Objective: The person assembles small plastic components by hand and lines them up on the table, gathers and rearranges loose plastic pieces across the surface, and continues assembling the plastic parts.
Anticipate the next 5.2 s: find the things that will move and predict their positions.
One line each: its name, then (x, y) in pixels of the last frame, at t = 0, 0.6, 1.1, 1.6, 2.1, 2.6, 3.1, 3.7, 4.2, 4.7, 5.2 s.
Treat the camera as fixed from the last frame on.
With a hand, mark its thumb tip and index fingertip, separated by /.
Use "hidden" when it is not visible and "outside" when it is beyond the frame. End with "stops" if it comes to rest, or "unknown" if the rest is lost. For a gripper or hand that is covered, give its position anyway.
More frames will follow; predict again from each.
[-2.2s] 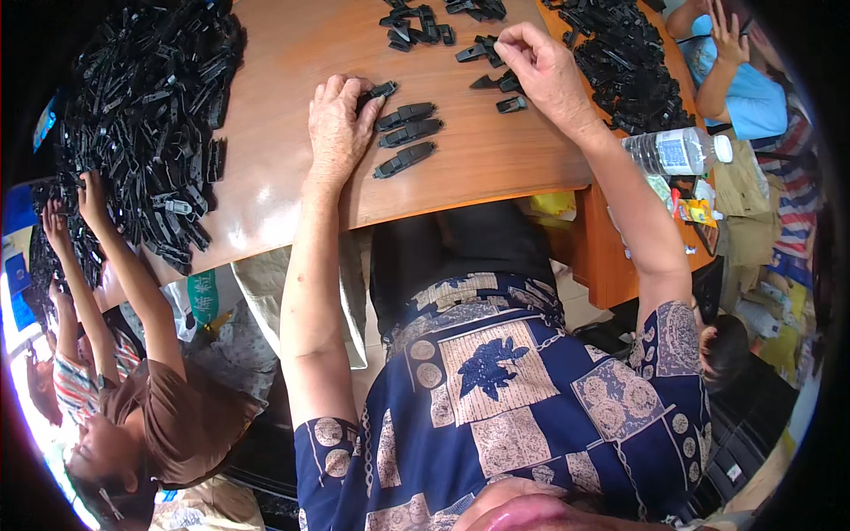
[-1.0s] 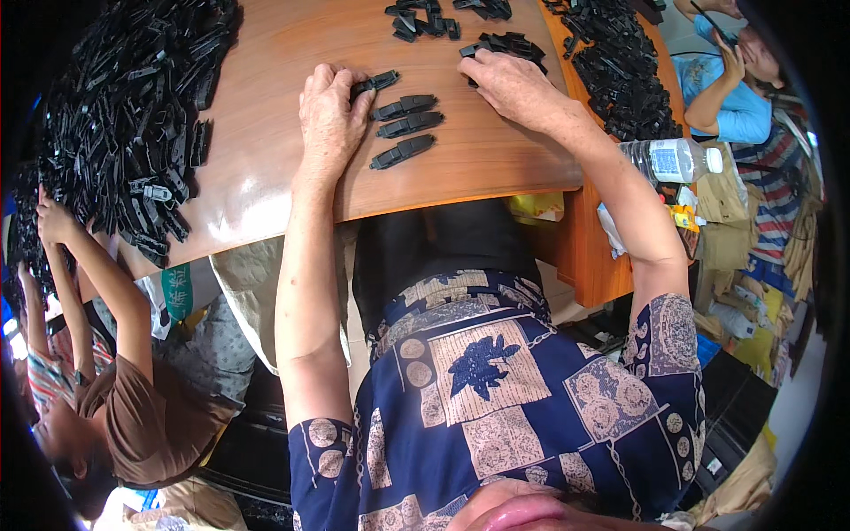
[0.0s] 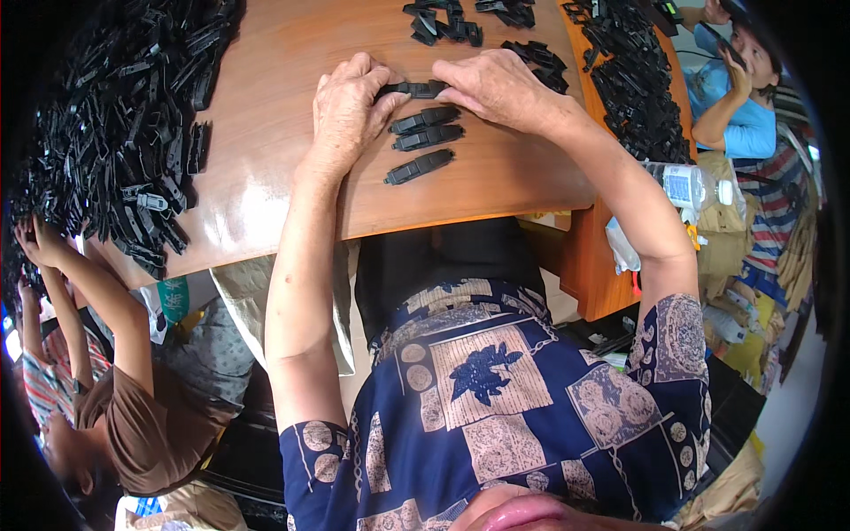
long black plastic clip: (429, 137) (429, 137) (429, 137) (429, 137) (429, 137) (429, 137) (429, 137) (429, 137) (429, 137) (419, 138) (409, 139)
long black plastic clip: (425, 121) (425, 121) (425, 121) (425, 121) (425, 121) (425, 121) (425, 121) (425, 121) (425, 121) (415, 122) (406, 123)
long black plastic clip: (409, 90) (409, 84) (396, 97) (393, 98) (399, 98) (399, 98) (399, 98) (399, 98) (399, 98) (395, 102) (392, 106)
long black plastic clip: hidden hidden hidden hidden (403, 60) (401, 60) (391, 69) (395, 67) (362, 81) (371, 87) (381, 93)
small black plastic cap: hidden hidden hidden hidden hidden (472, 67) (446, 61) (420, 60) hidden hidden hidden
left hand: (402, 96)/(393, 81) (398, 95)/(387, 82) (392, 103)/(377, 90) (382, 89)/(369, 88) (365, 80)/(358, 67) (384, 67)/(378, 52) (375, 76)/(367, 63) (378, 74)/(371, 66) (357, 85)/(355, 77) (345, 92)/(335, 82) (363, 124)/(383, 74)
right hand: (440, 93)/(454, 81) (407, 47)/(416, 25) (474, 54)/(481, 45) (451, 30)/(458, 17) (466, 7)/(468, 5) (472, 62)/(472, 55) (440, 61)/(440, 56) (422, 66)/(419, 52) (375, 88)/(383, 74) (448, 142)/(447, 105) (412, 152)/(407, 93)

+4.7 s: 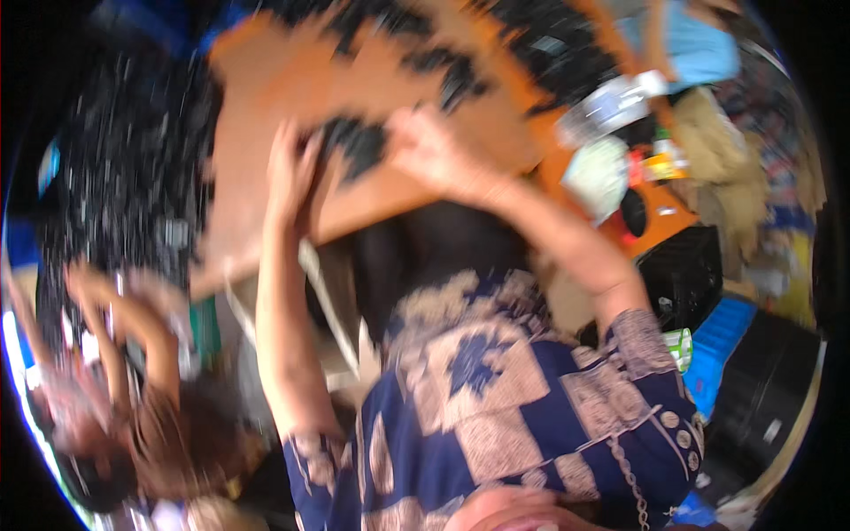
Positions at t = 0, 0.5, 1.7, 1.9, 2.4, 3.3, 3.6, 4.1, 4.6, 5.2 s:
white woven sack: (286, 305) (286, 305) (286, 305) (286, 305) (264, 342) (279, 335) (289, 323) (310, 319) (310, 319) hidden
pile of small black plastic caps: (379, 21) (379, 21) (379, 21) (379, 21) (379, 21) (379, 21) (379, 21) (379, 21) (387, 23) (400, 42)
left hand: (312, 145)/(305, 140) (334, 167)/(337, 124) (306, 307)/(298, 304) (249, 321)/(277, 293) (269, 314)/(280, 291) (281, 307)/(296, 289) (320, 295)/(329, 297) (294, 91)/(294, 96) (362, 61)/(354, 47) (387, 16)/(382, 6)
right hand: (395, 159)/(383, 129) (374, 178)/(354, 131) (331, 318)/(289, 310) (362, 315)/(327, 301) (366, 293)/(353, 290) (360, 327)/(361, 325) (367, 206)/(361, 198) (318, 195)/(313, 190) (251, 196)/(242, 191) (263, 209)/(259, 207)

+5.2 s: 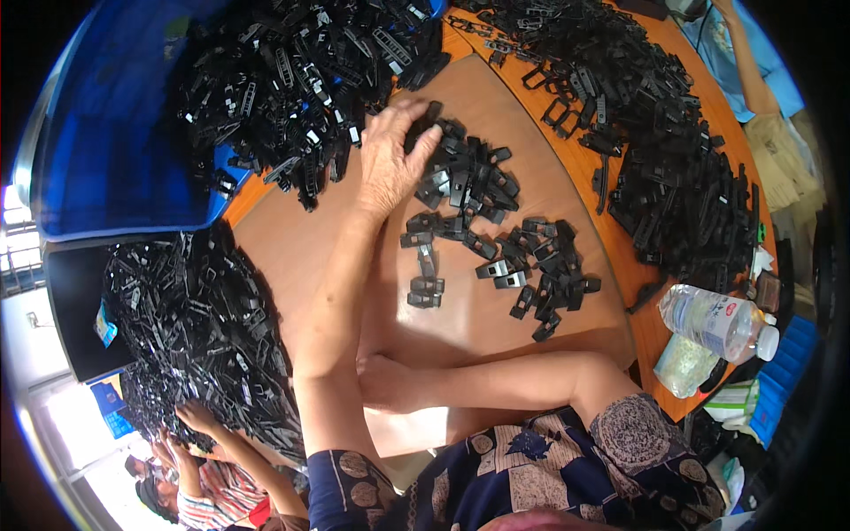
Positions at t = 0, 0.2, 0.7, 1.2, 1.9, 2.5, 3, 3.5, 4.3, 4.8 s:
pile of small black plastic caps: (465, 173) (496, 203) (515, 231) stops
heap of long black plastic parts: (305, 86) (305, 86) (305, 86) (305, 86) (283, 69) (301, 45) (300, 53) (300, 65) (297, 130) (325, 149)
left hand: (437, 131)/(423, 106) (485, 175)/(475, 143) (395, 126)/(387, 110) (460, 174)/(460, 162) (414, 86)/(399, 67) (422, 44)/(410, 13) (378, 29)/(370, 4) (353, 53)/(338, 32) (363, 119)/(332, 89) (260, 106)/(230, 98)
right hand: (359, 397)/(354, 395) (369, 397)/(364, 396) (366, 393)/(358, 394) (366, 393)/(356, 389) (355, 408)/(349, 408) (381, 353)/(390, 350) (437, 295)/(443, 291) (459, 272)/(460, 267) (381, 389)/(373, 383) (384, 391)/(361, 382)

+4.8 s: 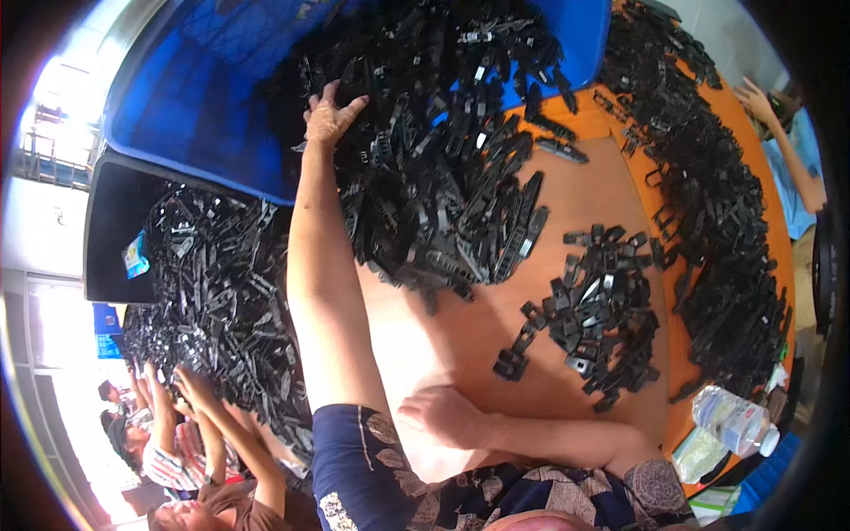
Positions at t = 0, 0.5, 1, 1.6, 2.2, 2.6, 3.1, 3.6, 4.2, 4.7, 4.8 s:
heap of long black plastic parts: (432, 166) (443, 201) (449, 270) (453, 266) (464, 254) (457, 279) (457, 303) (433, 408) stops
long black plastic clip: hidden hidden hidden hidden hidden hidden hidden hidden (391, 390) (392, 403) (406, 412)
small black plastic cap: hidden hidden hidden hidden hidden hidden hidden hidden (599, 383) (592, 408) (597, 409)
left hand: (374, 97)/(343, 78) (397, 149)/(374, 130) (416, 225)/(394, 203) (328, 149)/(299, 128) (368, 205)/(347, 185) (385, 257)/(364, 233) (403, 279)/(381, 254) (389, 398)/(358, 381) (376, 417)/(359, 405) (375, 413)/(386, 415) (384, 420)/(397, 423)
right hand: (420, 420)/(401, 406) (408, 411)/(414, 407) (413, 409)/(415, 404) (412, 421)/(414, 415) (409, 405)/(413, 400) (411, 387)/(413, 380) (436, 393)/(438, 385) (576, 422)/(580, 419) (598, 385)/(599, 376) (591, 411)/(595, 406) (594, 413)/(598, 406)

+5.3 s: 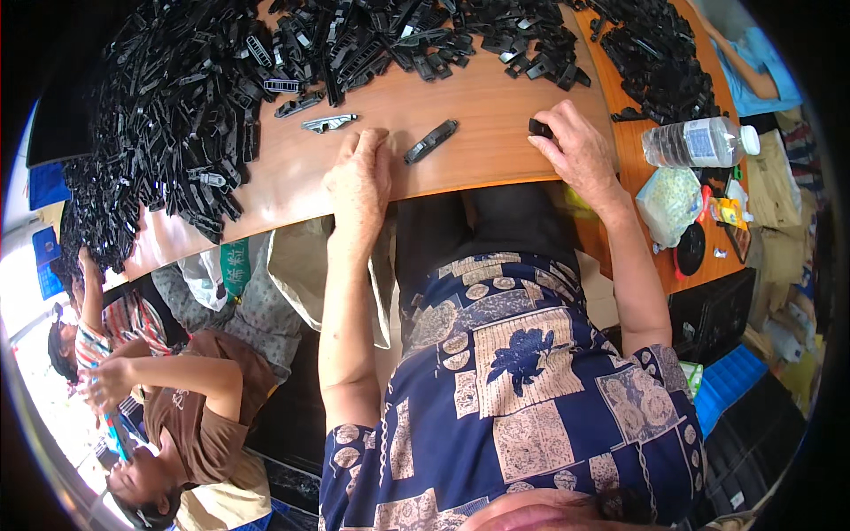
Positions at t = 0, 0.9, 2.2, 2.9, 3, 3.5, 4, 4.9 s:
long black plastic clip: (432, 141) (455, 148) (456, 159) stops
small black plastic cap: (541, 129) (485, 143) hidden hidden hidden hidden hidden hidden
long black plastic clip: (329, 123) (329, 123) (406, 106) (459, 116) (455, 115) (445, 112) (476, 130) (476, 130)
small black plastic cap: hidden hidden (544, 92) (508, 107) (496, 109) (467, 114) hidden hidden
long black plastic clip: hidden hidden hidden hidden hidden hidden (428, 65) (463, 104)
small black plastic cap: hidden hidden hidden hidden hidden hidden (505, 58) (520, 90)
left hand: (394, 145)/(386, 141) (444, 157)/(438, 141) (406, 116)/(393, 102) (442, 124)/(442, 106) (441, 125)/(438, 108) (447, 126)/(441, 115) (410, 77)/(421, 62) (446, 117)/(439, 101)
right hand: (539, 136)/(545, 123) (486, 152)/(495, 138) (542, 99)/(552, 86) (507, 117)/(515, 103) (495, 119)/(504, 104) (466, 124)/(477, 110) (528, 78)/(519, 71) (512, 98)/(530, 91)

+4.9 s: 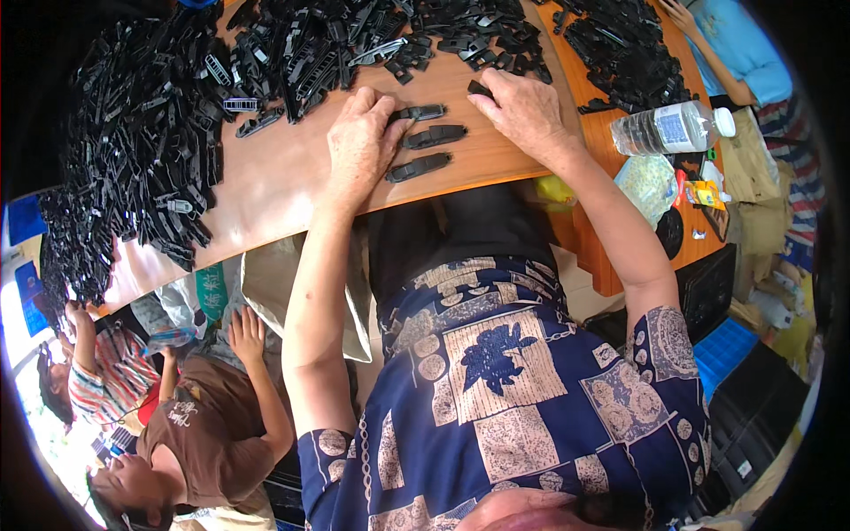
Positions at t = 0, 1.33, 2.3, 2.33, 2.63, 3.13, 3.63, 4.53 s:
long black plastic clip: hidden (366, 59) (418, 117) (419, 115) (432, 111) (422, 112) stops
small black plastic cap: hidden (489, 80) (483, 96) (478, 94) (457, 103) hidden hidden hidden
long black plastic clip: hidden hidden hidden hidden hidden hidden (392, 63) (410, 92)
small black plastic cap: hidden hidden hidden hidden hidden hidden (423, 44) (446, 74)
left hand: (405, 124)/(397, 109) (364, 69)/(358, 53) (393, 125)/(388, 113) (393, 127)/(388, 114) (413, 120)/(410, 106) (412, 120)/(408, 111) (390, 80)/(375, 68) (387, 103)/(381, 90)
right hand: (472, 99)/(491, 91) (499, 85)/(499, 71) (485, 99)/(484, 84) (482, 98)/(482, 82) (463, 109)/(469, 98) (439, 108)/(444, 91) (432, 52)/(426, 41) (453, 79)/(456, 68)

